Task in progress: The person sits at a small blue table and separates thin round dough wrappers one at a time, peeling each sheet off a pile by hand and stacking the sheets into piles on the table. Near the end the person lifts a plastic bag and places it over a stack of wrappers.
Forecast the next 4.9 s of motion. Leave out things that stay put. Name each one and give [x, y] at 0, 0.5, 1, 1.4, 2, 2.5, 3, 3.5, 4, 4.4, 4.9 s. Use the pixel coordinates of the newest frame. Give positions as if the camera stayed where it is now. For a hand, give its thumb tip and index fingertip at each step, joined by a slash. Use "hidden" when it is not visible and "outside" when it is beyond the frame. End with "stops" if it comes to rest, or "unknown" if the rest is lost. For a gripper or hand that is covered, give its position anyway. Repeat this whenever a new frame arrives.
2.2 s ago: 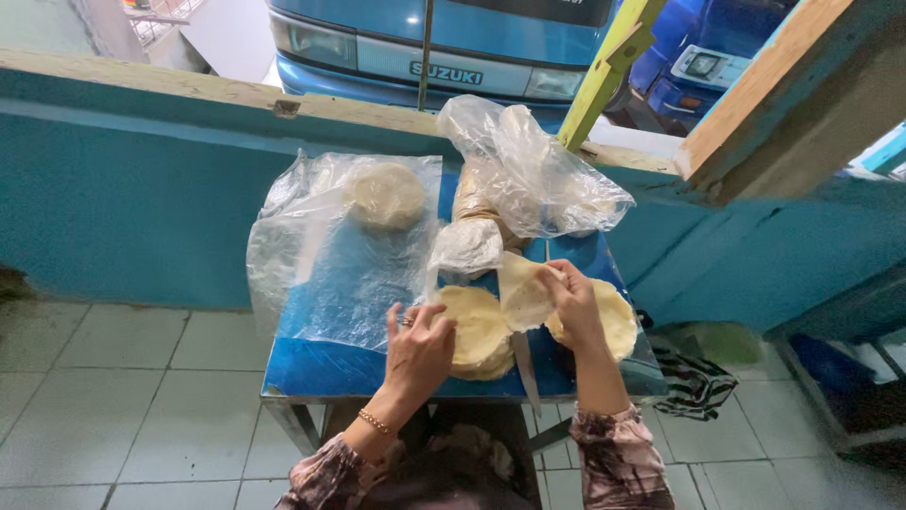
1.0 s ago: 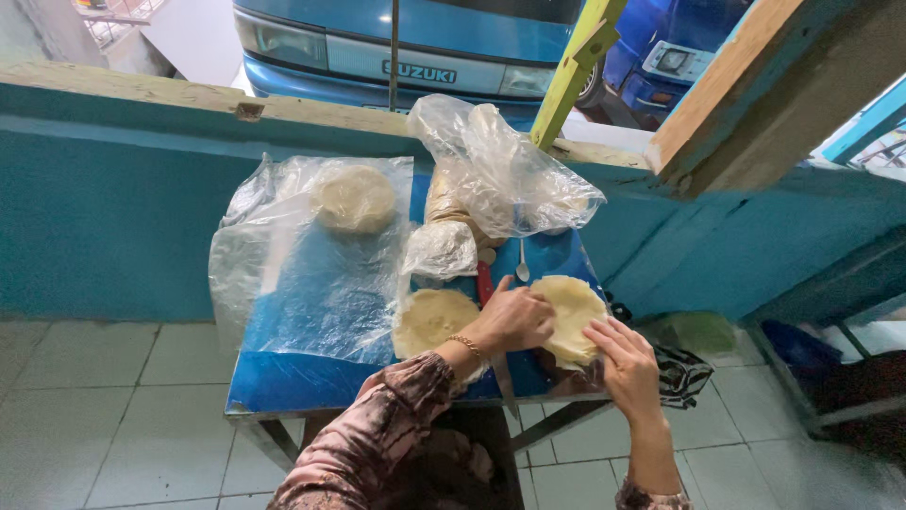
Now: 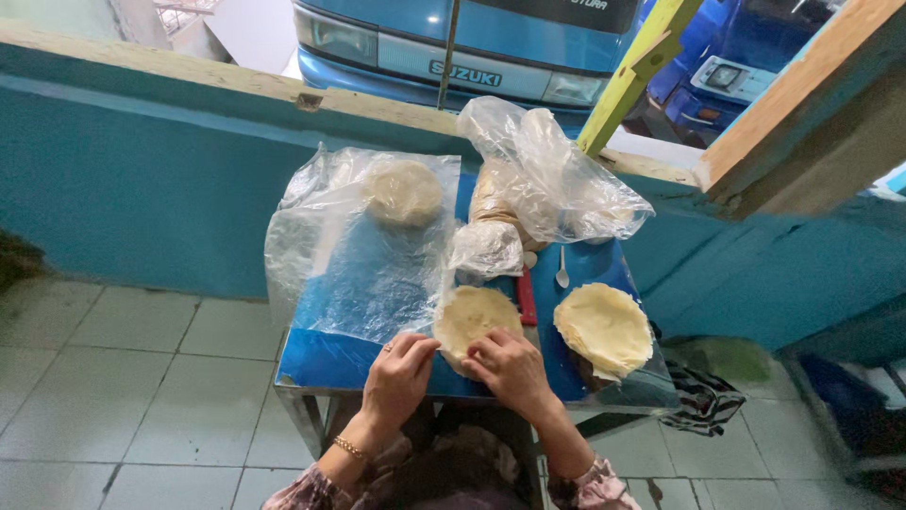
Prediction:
thin round dough wrapper: [476, 320] [471, 324] [477, 315] [478, 309] [565, 282] [506, 306] [477, 365] [482, 357] [487, 368] [496, 377] [543, 359]
left hand: [434, 356]/[436, 345] [441, 362]/[443, 352] [470, 341]/[467, 338] [473, 358]/[474, 331] [469, 351]/[471, 337] [474, 345]/[478, 338] [448, 391]/[465, 384] [462, 395]/[463, 394] [454, 353]/[461, 353] [470, 371]/[478, 362] [390, 330]/[396, 329]
right hand: [464, 365]/[474, 355] [472, 345]/[475, 341] [498, 311]/[495, 318] [494, 297]/[494, 292] [560, 274]/[557, 269] [505, 333]/[506, 321] [476, 380]/[475, 380] [474, 377]/[488, 356] [517, 347]/[512, 351] [508, 350]/[500, 348] [596, 329]/[582, 333]

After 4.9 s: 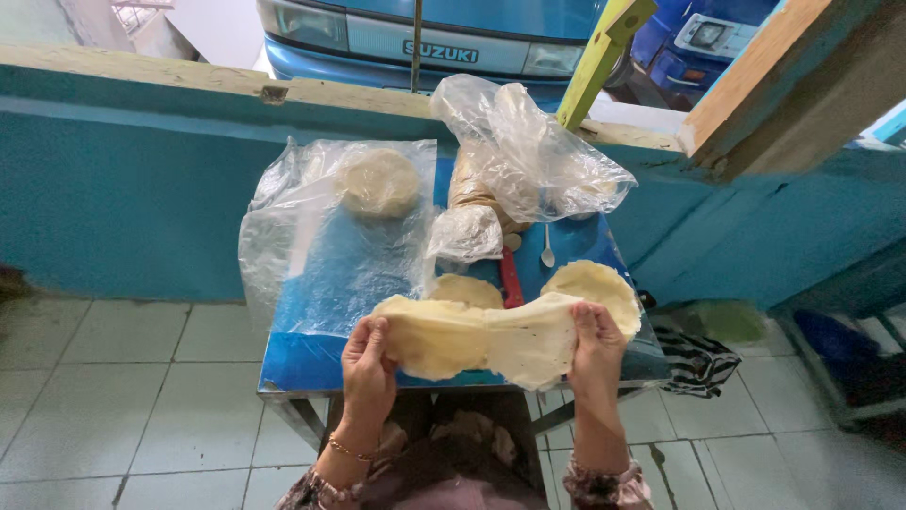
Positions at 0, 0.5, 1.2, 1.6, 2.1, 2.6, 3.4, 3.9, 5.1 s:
thin round dough wrapper: [532, 341] [636, 240] [591, 298] stops
thin round dough wrapper: [432, 337] [404, 337] [408, 337] [419, 340] [468, 364] [480, 356] [472, 386] [475, 388] [479, 394]
left hand: [378, 324]/[384, 323] [377, 322]/[389, 315] [384, 332]/[392, 319] [413, 338]/[418, 329] [471, 354]/[470, 348] [457, 343]/[461, 345] [474, 377]/[463, 376] [452, 368]/[447, 365] [435, 372]/[437, 370]
right hand: [586, 306]/[572, 311] [619, 261]/[619, 257] [578, 340]/[583, 319] [593, 318]/[608, 278] [560, 303]/[564, 269] [479, 363]/[487, 346] [485, 380]/[483, 378] [511, 351]/[482, 346] [508, 354]/[502, 355]

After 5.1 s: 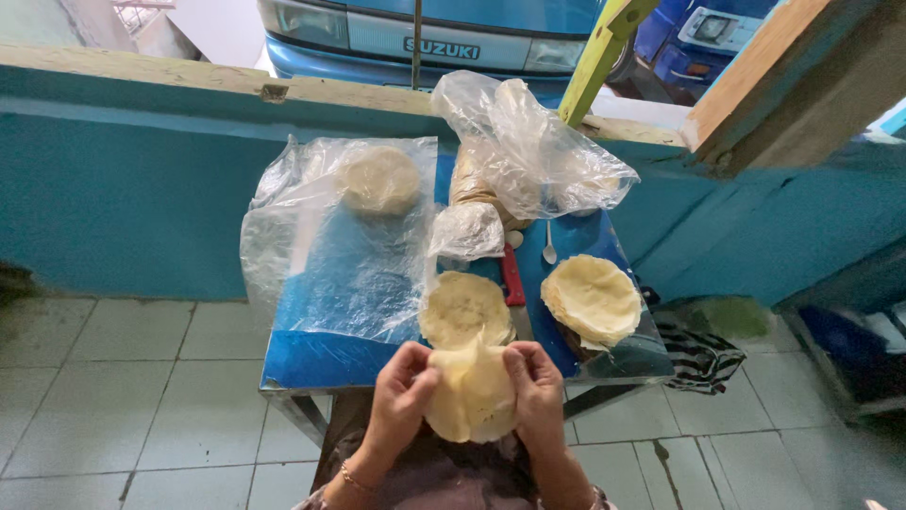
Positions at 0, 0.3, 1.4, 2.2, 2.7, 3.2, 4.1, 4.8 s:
thin round dough wrapper: [481, 391] [520, 347] [584, 293] [584, 296] stops
thin round dough wrapper: hidden [429, 335] [398, 335] [398, 336] [396, 336] [396, 338] [399, 332] [500, 362]
left hand: [438, 370]/[440, 368] [394, 325]/[396, 323] [372, 317]/[369, 319] [372, 321]/[369, 323] [372, 322]/[368, 324] [373, 322]/[369, 324] [384, 327]/[383, 327] [487, 335]/[495, 333]
right hand: [510, 352]/[504, 352] [558, 321]/[552, 320] [588, 285]/[588, 278] [592, 297]/[600, 288] [601, 278]/[602, 275] [604, 256]/[608, 252] [577, 321]/[585, 282] [485, 381]/[512, 342]

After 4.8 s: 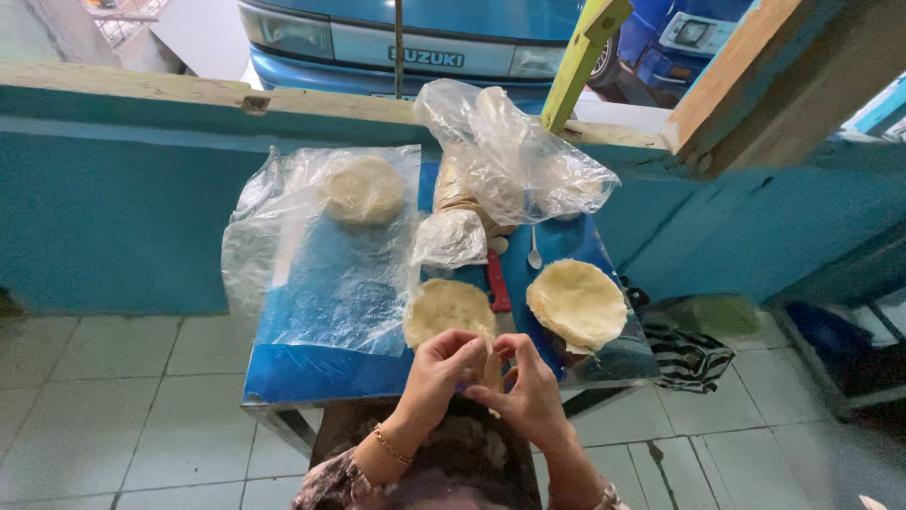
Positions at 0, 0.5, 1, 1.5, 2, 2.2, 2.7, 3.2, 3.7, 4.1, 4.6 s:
thin round dough wrapper: [488, 368] [478, 382] [528, 365] [586, 255] [570, 294] stops
thin round dough wrapper: hidden hidden [435, 367] [383, 353] [392, 355] [413, 347] [529, 353] [550, 363] [558, 389] [519, 420] [493, 411]
left hand: [474, 342]/[483, 340] [472, 356]/[471, 352] [386, 342]/[390, 342] [367, 350]/[370, 354] [379, 347]/[378, 349] [396, 344]/[394, 346] [514, 304]/[520, 310] [519, 334]/[524, 340] [519, 364]/[526, 366] [488, 402]/[497, 403] [481, 419]/[482, 412]
right hand: [473, 389]/[500, 348] [498, 357]/[486, 354] [580, 331]/[570, 332] [580, 278]/[583, 270] [583, 338]/[589, 329] [592, 333]/[595, 327] [556, 359]/[540, 338] [581, 346]/[566, 335] [597, 374]/[584, 367] [552, 394]/[534, 386] [527, 439]/[529, 431]

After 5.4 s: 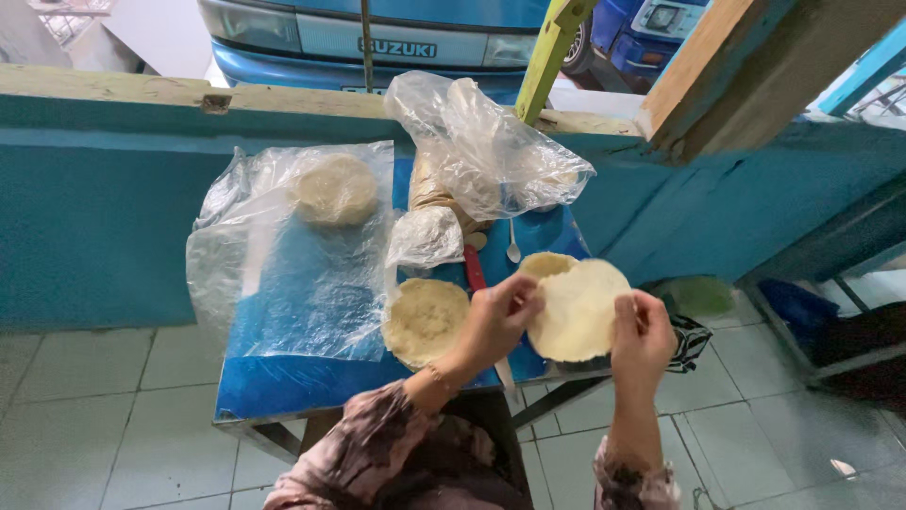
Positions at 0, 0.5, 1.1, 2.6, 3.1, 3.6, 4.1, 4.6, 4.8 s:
thin round dough wrapper: [578, 310] [564, 289] [554, 295] stops
thin round dough wrapper: [426, 322] [426, 322] [426, 322] [424, 318] [428, 316] [433, 317] [433, 311] [483, 270] [526, 275]
left hand: [538, 302]/[535, 290] [533, 282]/[528, 258] [569, 317]/[568, 277] [438, 372]/[444, 348] [440, 379]/[445, 357] [427, 323]/[422, 323] [416, 345]/[406, 307] [407, 352]/[420, 337] [439, 341]/[440, 313]
right hand: [621, 301]/[625, 299] [582, 279]/[599, 262] [549, 295]/[557, 259] [448, 336]/[449, 328] [445, 309]/[448, 302] [442, 331]/[439, 307] [441, 293]/[446, 285] [517, 234]/[516, 238] [534, 240]/[532, 245]

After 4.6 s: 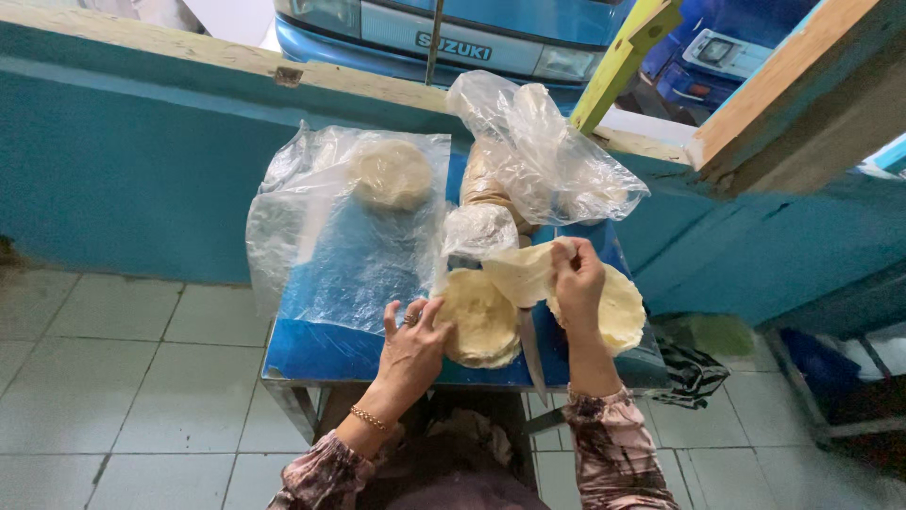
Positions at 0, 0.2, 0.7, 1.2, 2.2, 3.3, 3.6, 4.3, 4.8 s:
thin round dough wrapper: [522, 272] [566, 283] [542, 382] [559, 392] [598, 303] [606, 306] stops
thin round dough wrapper: [478, 317] [478, 317] [478, 317] [478, 317] [478, 317] [472, 310] [468, 307] [474, 300] [542, 254]
left hand: [434, 342]/[449, 328] [468, 335]/[474, 307] [504, 353]/[531, 359] [541, 375]/[545, 371] [578, 354]/[590, 325] [444, 367]/[452, 350] [461, 370]/[464, 345] [440, 362]/[456, 331] [439, 361]/[455, 330]
right hand: [558, 243]/[556, 247] [575, 250]/[572, 256] [569, 349]/[554, 340] [585, 377]/[577, 375] [636, 345]/[626, 326] [469, 344]/[477, 340] [483, 311]/[487, 308] [502, 284]/[499, 283] [572, 235]/[565, 239]

